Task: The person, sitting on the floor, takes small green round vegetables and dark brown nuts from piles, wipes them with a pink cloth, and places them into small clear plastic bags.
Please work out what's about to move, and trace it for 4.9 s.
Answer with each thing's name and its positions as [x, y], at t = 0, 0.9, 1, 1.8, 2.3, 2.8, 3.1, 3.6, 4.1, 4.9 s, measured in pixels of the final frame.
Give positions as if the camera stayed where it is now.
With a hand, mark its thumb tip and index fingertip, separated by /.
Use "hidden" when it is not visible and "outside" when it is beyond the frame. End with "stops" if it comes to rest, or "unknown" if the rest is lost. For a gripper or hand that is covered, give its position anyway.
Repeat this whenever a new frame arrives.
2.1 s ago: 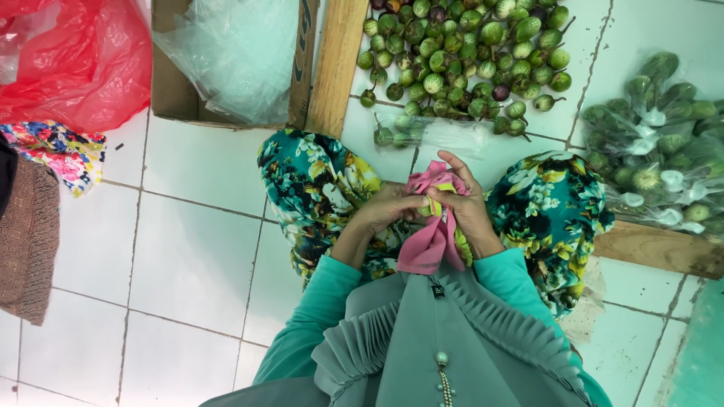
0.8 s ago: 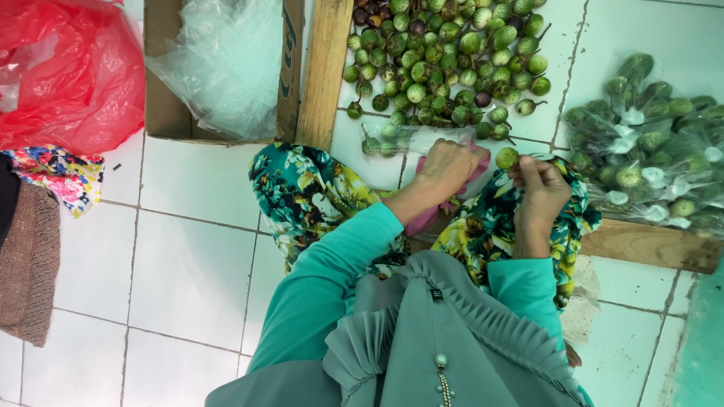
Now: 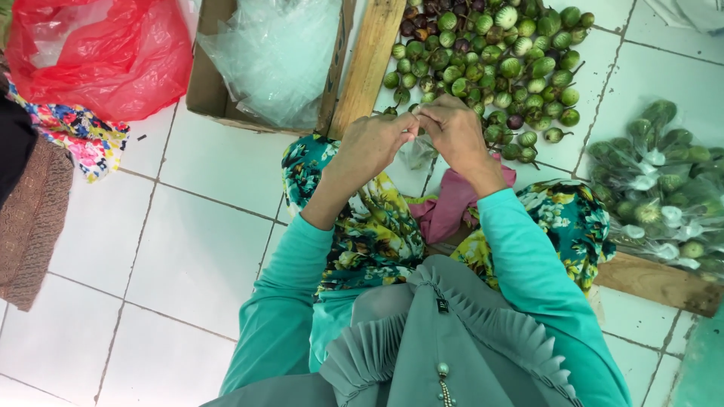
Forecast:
clear plastic bag with green vegetables: [416, 145] [408, 140] [407, 138] [455, 171] [460, 163] [460, 185] [467, 190] [472, 208] [477, 211] [469, 190]
left hand: [410, 136]/[407, 135] [384, 152]/[378, 114] [402, 169]/[387, 124] [457, 221]/[471, 190] [465, 216]/[473, 189] [460, 220]/[469, 208] [468, 211]/[482, 205] [459, 211]/[460, 221] [458, 211]/[463, 222] [454, 192]/[457, 203]
right hand: [415, 113]/[415, 111] [423, 144]/[428, 143] [419, 144]/[426, 144] [480, 153]/[486, 137] [473, 180]/[487, 99] [474, 146]/[478, 139] [477, 148]/[483, 144] [502, 179]/[488, 168] [535, 161]/[528, 174] [474, 169]/[481, 163]

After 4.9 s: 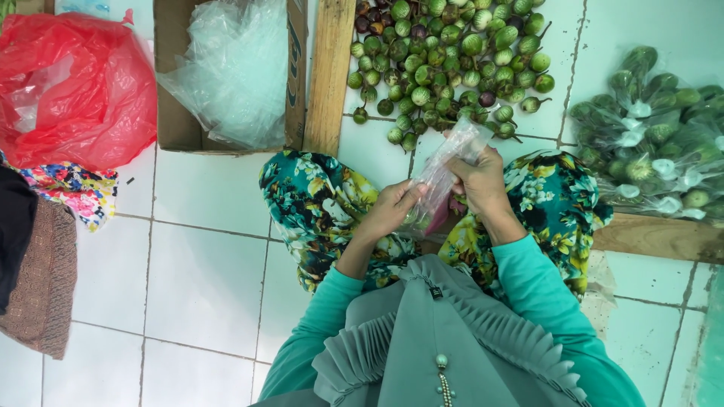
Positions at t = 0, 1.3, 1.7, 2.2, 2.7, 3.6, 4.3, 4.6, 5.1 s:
clear plastic bag with green vegetables: [440, 181] [451, 175] [434, 191] [440, 198] [440, 201] [441, 205] [432, 209] [387, 188] [408, 175]
left hand: [422, 187]/[429, 196] [436, 192]/[439, 210] [424, 188]/[425, 206] [443, 207]/[441, 231] [440, 213]/[442, 227] [441, 206]/[437, 226] [436, 210]/[437, 224] [388, 183]/[397, 195] [404, 179]/[413, 188]
right hand: [443, 158]/[450, 150] [478, 149]/[474, 121] [442, 186]/[440, 149] [463, 147]/[461, 148] [468, 181]/[467, 166] [472, 196]/[456, 173] [474, 189]/[459, 193] [470, 165]/[459, 145] [455, 188]/[440, 182]

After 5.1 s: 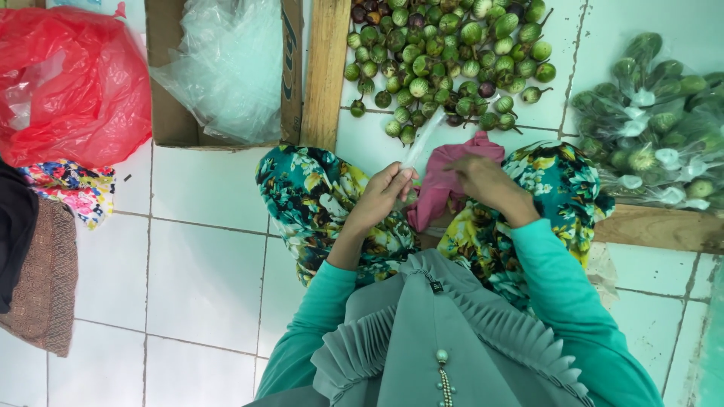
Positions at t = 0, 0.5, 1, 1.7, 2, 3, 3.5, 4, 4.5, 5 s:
clear plastic bag with green vegetables: [411, 167] [429, 192] [440, 187] [425, 201] [430, 182] [415, 168] [417, 169] [411, 172] [412, 172] [432, 161]
left hand: [407, 171]/[416, 181] [430, 195]/[417, 199] [431, 190]/[430, 200] [434, 185]/[423, 200] [433, 178]/[440, 161] [417, 168]/[415, 160] [423, 170]/[421, 166] [411, 163]/[410, 163] [416, 168]/[418, 163] [425, 171]/[438, 145]
right hand: [458, 179]/[443, 173] [456, 194]/[456, 200] [482, 184]/[488, 203] [449, 203]/[452, 213] [444, 166]/[450, 185] [422, 170]/[417, 162] [425, 167]/[418, 164] [423, 170]/[416, 141] [414, 170]/[413, 158] [442, 146]/[438, 138]

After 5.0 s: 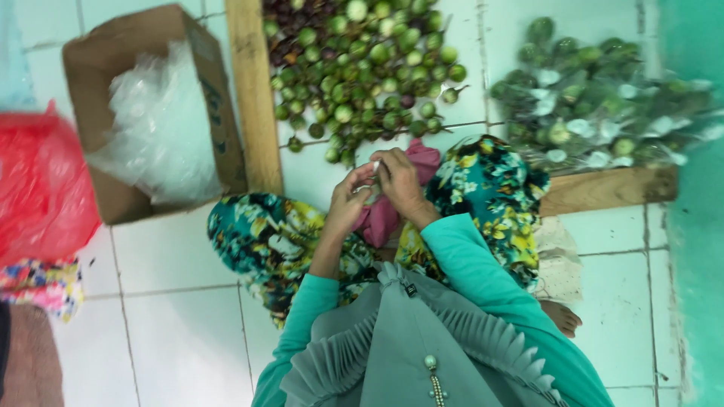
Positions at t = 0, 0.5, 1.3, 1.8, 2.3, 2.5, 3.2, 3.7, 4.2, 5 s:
pink cloth: [409, 175] [409, 175] [409, 175] [410, 176] [403, 183] [389, 183] [371, 192] [375, 192] [376, 193] [390, 195]
clear plastic bag with green vegetables: [372, 181] [598, 105] [612, 121] hidden hidden hidden hidden hidden hidden hidden
empty clear plastic bag: hidden hidden hidden hidden hidden hidden [184, 129] [150, 108] [194, 106] [284, 145]
left hand: [367, 192]/[373, 165] [592, 119]/[625, 80] [591, 128]/[619, 113] [398, 199]/[400, 192] [393, 200]/[394, 194] [378, 201]/[382, 194] [223, 151]/[211, 141] [191, 147]/[184, 136] [202, 153]/[204, 153] [351, 125]/[352, 113]
right hand: [380, 164]/[372, 158] [625, 87]/[627, 66] [647, 122]/[655, 83] [408, 198]/[397, 191] [415, 196]/[398, 191] [403, 184]/[380, 178] [375, 170]/[359, 174] [377, 170]/[361, 173] [379, 169]/[364, 170] [393, 204]/[379, 193]

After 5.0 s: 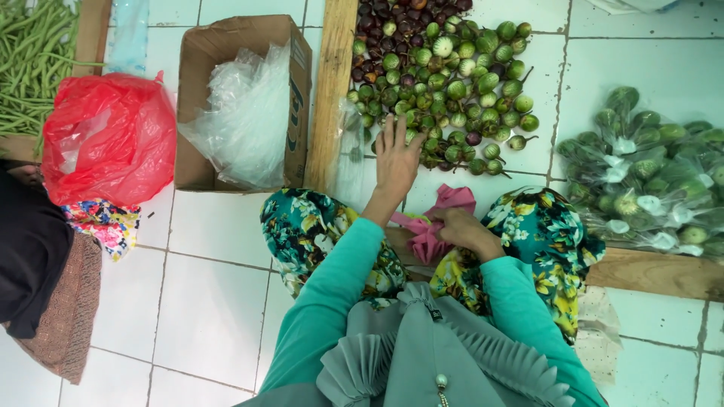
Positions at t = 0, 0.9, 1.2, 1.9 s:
pink cloth: [437, 223] [481, 171] [423, 188] [455, 192]
small green round vegetable: hidden [438, 176] [434, 182] [425, 197]
left hand: [417, 148]/[421, 138] [419, 164]/[419, 168] [437, 189]/[431, 181] [423, 199]/[427, 180]
right hand: [438, 233]/[426, 219] [497, 177]/[489, 170] [431, 194]/[439, 176] [492, 168]/[462, 174]

